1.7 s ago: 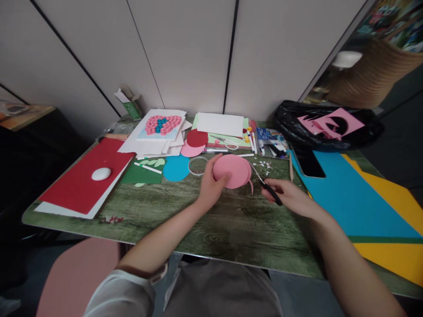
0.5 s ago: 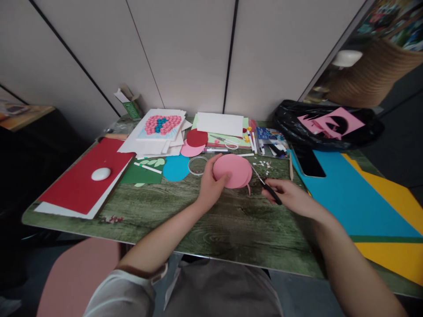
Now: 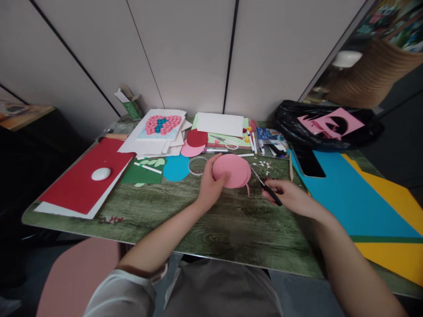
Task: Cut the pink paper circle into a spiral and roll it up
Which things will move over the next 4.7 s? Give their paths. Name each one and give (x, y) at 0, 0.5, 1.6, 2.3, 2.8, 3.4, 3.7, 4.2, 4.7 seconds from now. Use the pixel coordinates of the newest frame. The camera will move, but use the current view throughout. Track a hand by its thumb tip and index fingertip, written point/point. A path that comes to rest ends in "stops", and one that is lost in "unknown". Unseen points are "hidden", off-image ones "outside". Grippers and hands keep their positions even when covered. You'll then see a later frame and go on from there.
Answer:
black-handled scissors: (266, 187) (266, 188) (266, 187) (281, 173) (270, 186) (264, 187) stops
right hand: (261, 194)/(275, 200) (261, 194)/(271, 199) (260, 195)/(275, 200) (279, 172)/(279, 184) (265, 190)/(269, 196) (259, 193)/(272, 202) stops

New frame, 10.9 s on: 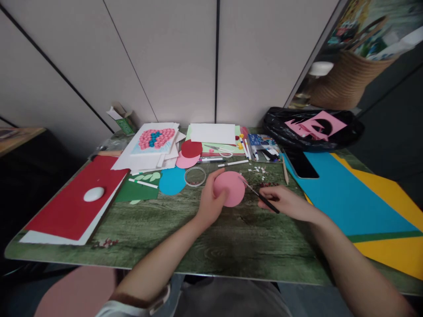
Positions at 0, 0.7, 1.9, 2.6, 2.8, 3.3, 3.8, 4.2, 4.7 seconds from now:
left hand: (225, 189)/(223, 171) (224, 188)/(222, 170) (226, 190)/(225, 171) (225, 188)/(223, 171) (227, 190)/(227, 173) (229, 194)/(232, 176) (229, 194)/(231, 175) (227, 192)/(229, 174) (225, 188)/(223, 172)

